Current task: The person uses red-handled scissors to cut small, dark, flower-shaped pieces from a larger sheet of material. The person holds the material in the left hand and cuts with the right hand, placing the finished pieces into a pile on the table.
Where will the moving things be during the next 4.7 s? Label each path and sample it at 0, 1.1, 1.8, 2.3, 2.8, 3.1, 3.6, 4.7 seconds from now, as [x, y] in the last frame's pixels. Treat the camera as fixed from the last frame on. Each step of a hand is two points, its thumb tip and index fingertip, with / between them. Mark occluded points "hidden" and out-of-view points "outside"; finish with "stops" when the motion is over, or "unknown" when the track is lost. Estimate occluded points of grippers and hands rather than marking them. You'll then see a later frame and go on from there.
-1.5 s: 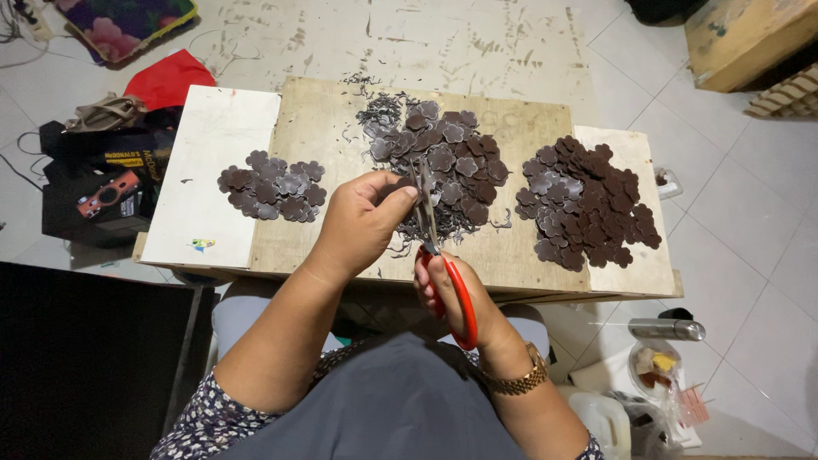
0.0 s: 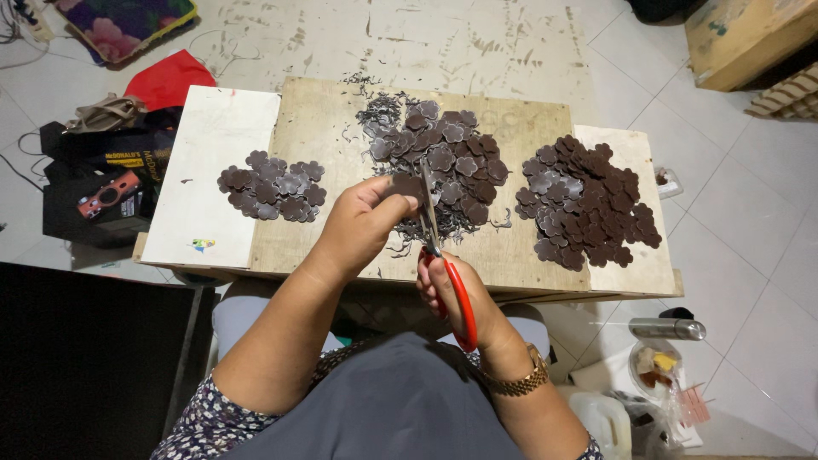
dark flower-shaped piece: [406, 188] [407, 184] [406, 189] [406, 185] [408, 189] [407, 188] [414, 194] [420, 209]
left hand: [409, 199]/[421, 199] [411, 194]/[423, 194] [411, 202]/[419, 205] [409, 198]/[420, 201] [411, 202]/[418, 207] [410, 201]/[419, 205] [416, 205]/[421, 213] [418, 210]/[425, 215]
right hand: [437, 259]/[426, 285] [434, 258]/[424, 285] [441, 264]/[425, 285] [437, 266]/[426, 288] [437, 269]/[422, 287] [435, 265]/[424, 287] [439, 269]/[420, 284] [443, 278]/[415, 282]

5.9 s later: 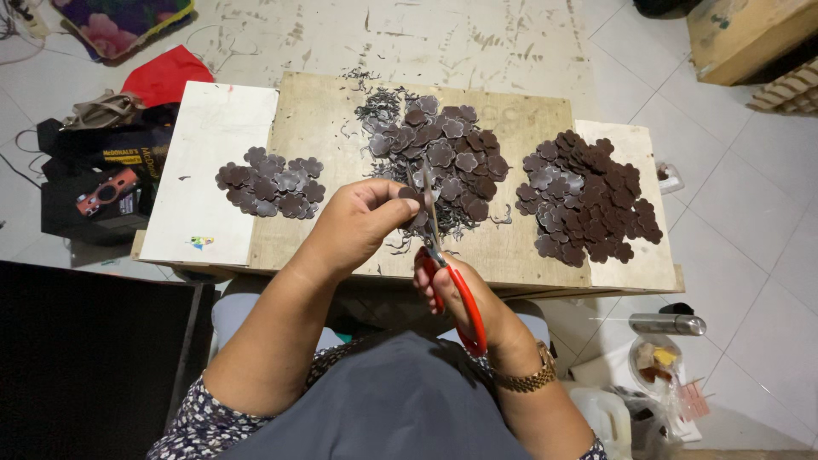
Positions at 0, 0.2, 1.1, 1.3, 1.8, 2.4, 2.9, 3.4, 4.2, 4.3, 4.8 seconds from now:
red-handled scissors: [437, 257] [437, 256] [440, 259] [440, 256] [441, 249] [436, 253] [439, 249] [435, 257] [436, 258] [436, 257] [455, 238]
dark flower-shaped piece: [414, 204] [415, 204] [427, 219] [428, 217] [423, 209] [413, 206] [400, 198] [401, 207] [405, 208] [405, 209] [400, 200]
left hand: [412, 203]/[420, 207] [415, 205]/[419, 211] [421, 210]/[432, 216] [424, 209]/[434, 214] [422, 206]/[430, 209] [413, 208]/[416, 213] [406, 206]/[404, 207] [404, 202]/[408, 209] [408, 204]/[408, 214] [407, 204]/[408, 213] [400, 201]/[406, 199]
right hand: [441, 274]/[422, 285] [443, 273]/[421, 282] [450, 283]/[419, 285] [450, 272]/[421, 282] [446, 261]/[428, 280] [441, 263]/[431, 286] [441, 260]/[430, 283] [434, 272]/[419, 280] [437, 269]/[424, 284] [438, 266]/[426, 286] [447, 242]/[439, 257]

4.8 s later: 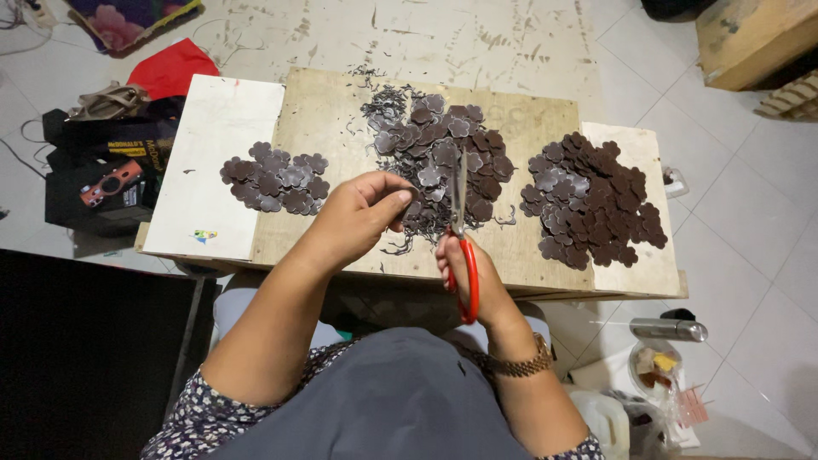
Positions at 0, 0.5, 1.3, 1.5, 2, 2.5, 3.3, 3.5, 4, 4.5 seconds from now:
red-handled scissors: [459, 238] [503, 230] [513, 226] [517, 226] [514, 224] [513, 223] [510, 225] [515, 225] [517, 225] [553, 189]
dark flower-shaped piece: [404, 198] [281, 177] hidden hidden hidden hidden hidden hidden hidden hidden
dark flower-shaped piece: hidden hidden hidden hidden hidden hidden [425, 165] [425, 156] [428, 166] [458, 209]
left hand: [405, 199]/[410, 198] [301, 171]/[280, 153] [425, 237]/[384, 181] [425, 211]/[389, 165] [413, 208]/[405, 165] [426, 215]/[420, 172] [421, 166]/[417, 160] [414, 164]/[409, 154] [414, 177]/[410, 168] [437, 213]/[436, 209]
right hand: [451, 241]/[442, 256] [481, 230]/[485, 243] [490, 222]/[494, 231] [491, 221]/[494, 230] [488, 221]/[493, 229] [486, 220]/[491, 229] [484, 221]/[488, 230] [487, 219]/[491, 228] [489, 213]/[489, 223] [476, 201]/[491, 202]

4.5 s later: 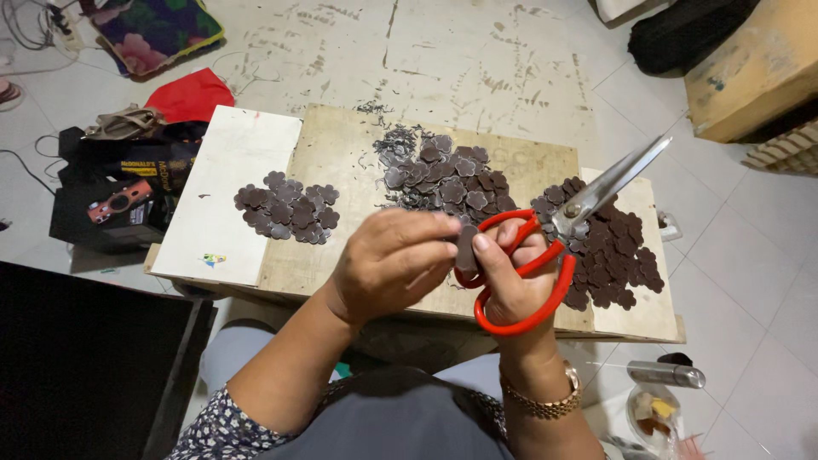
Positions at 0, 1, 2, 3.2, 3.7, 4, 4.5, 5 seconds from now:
red-handled scissors: [557, 233] [485, 272] [467, 292] stops
dark flower-shaped piece: [467, 248] [450, 225] [455, 214] [454, 218] [454, 217] [454, 216] [448, 216] [445, 219]
left hand: [446, 250]/[447, 248] [447, 232]/[444, 224] [446, 222]/[440, 218] [449, 227]/[438, 229] [449, 227]/[438, 229] [449, 227]/[438, 229] [443, 223]/[432, 223] [439, 225]/[430, 225]
right hand: [483, 240]/[498, 241] [451, 295]/[450, 284] [446, 314]/[435, 294] [474, 314]/[440, 311] [477, 330]/[432, 305] [472, 321]/[437, 309] [475, 319]/[441, 317] [472, 318]/[443, 320]

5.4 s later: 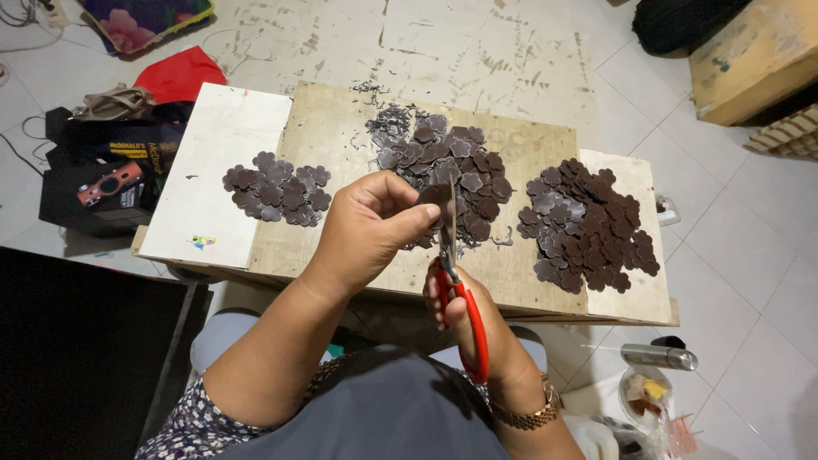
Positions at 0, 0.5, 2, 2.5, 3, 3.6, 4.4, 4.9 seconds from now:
dark flower-shaped piece: [435, 202] [435, 202] [442, 225] [436, 224] [440, 227] [447, 236] [433, 229] [434, 226]
left hand: [430, 210]/[419, 210] [430, 209]/[420, 209] [442, 225]/[441, 231] [437, 224]/[436, 225] [442, 225]/[442, 227] [443, 229]/[445, 232] [436, 227]/[433, 225] [438, 224]/[435, 226]
right hand: [461, 305]/[429, 300] [460, 305]/[432, 302] [473, 320]/[426, 291] [473, 314]/[426, 293] [473, 321]/[428, 293] [480, 317]/[430, 302] [468, 324]/[429, 306] [471, 322]/[430, 303]

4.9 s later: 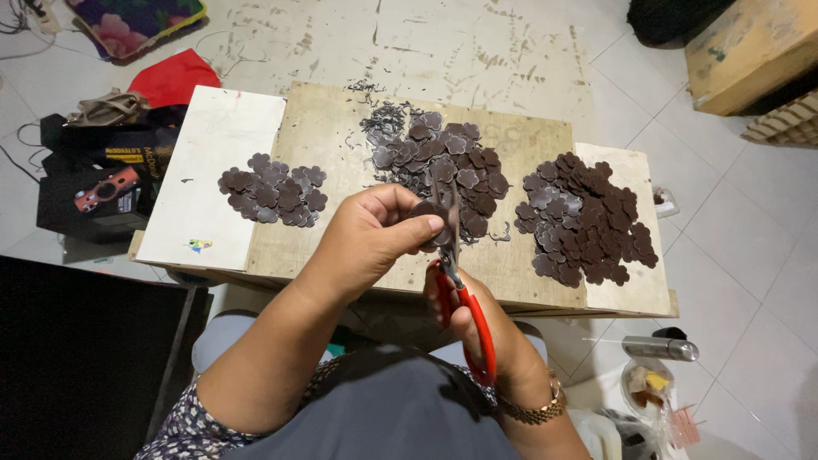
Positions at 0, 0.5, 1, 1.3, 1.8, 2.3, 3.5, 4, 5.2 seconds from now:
dark flower-shaped piece: [429, 224] [440, 236] [435, 233] [430, 231] [422, 227] [420, 226] [415, 208] stops
left hand: [433, 221]/[431, 223] [440, 228]/[441, 230] [434, 225]/[435, 225] [429, 222]/[432, 222] [424, 218]/[425, 220] [420, 215]/[421, 219] [421, 213]/[421, 215] [423, 214]/[420, 217] [417, 215]/[408, 195]
right hand: [468, 318]/[428, 300] [473, 316]/[431, 294] [465, 304]/[438, 303] [465, 298]/[436, 303] [461, 289]/[435, 305] [457, 288]/[435, 304] [448, 299]/[423, 297] stops

